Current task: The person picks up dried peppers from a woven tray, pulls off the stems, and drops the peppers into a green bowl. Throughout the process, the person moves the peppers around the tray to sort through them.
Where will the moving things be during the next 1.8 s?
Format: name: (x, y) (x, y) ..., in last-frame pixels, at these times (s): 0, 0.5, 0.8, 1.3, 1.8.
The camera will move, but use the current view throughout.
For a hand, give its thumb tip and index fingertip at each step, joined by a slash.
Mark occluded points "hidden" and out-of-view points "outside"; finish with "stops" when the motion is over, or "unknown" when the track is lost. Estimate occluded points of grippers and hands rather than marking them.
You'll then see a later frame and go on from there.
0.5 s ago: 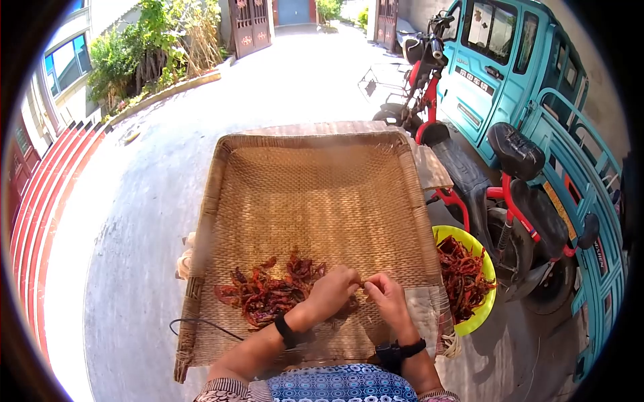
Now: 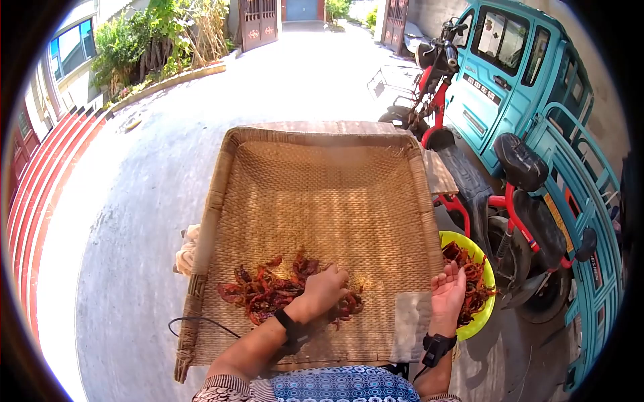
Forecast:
dried orange-brown pepper: hidden (349, 285) (348, 282) (395, 271) (344, 288)
left hand: (347, 288)/(345, 281) (345, 281)/(343, 278) (340, 276)/(339, 276) (336, 271)/(335, 273) (342, 275)/(339, 277)
right hand: (457, 266)/(452, 265) (355, 287)/(351, 286) (347, 288)/(346, 285) (404, 272)/(400, 273) (346, 296)/(344, 301)

